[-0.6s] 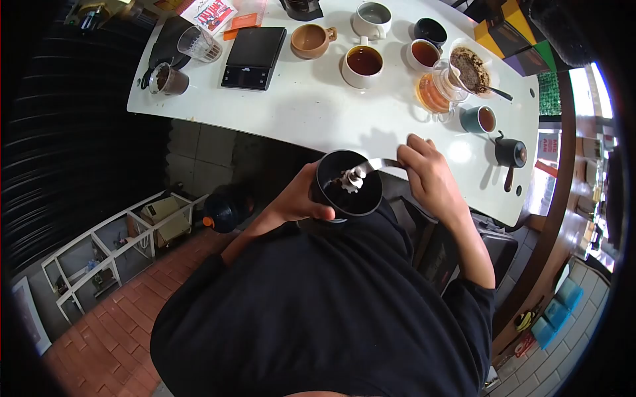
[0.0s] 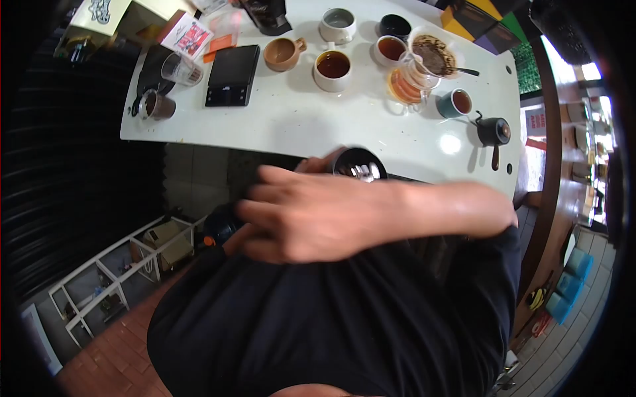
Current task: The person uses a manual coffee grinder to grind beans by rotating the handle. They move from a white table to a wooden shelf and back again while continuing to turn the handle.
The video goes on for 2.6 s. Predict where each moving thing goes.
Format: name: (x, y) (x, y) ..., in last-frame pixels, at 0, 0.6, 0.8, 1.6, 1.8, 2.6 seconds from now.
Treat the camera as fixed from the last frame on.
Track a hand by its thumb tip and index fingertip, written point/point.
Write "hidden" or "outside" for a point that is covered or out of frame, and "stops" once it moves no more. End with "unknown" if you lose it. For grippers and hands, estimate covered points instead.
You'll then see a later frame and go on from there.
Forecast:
black manual coffee grinder: (357, 171) (311, 159) (342, 182) (331, 194) (317, 191) (176, 192)
left hand: (333, 163)/(326, 147) (318, 183)/(318, 152) (334, 204)/(337, 162) (330, 230)/(325, 161) (326, 229)/(318, 168) (173, 220)/(174, 178)
right hand: (279, 250)/(268, 230) (359, 225)/(355, 219) (256, 148)/(240, 135) (241, 168)/(230, 159) (255, 122)/(245, 120) (182, 119)/(178, 113)

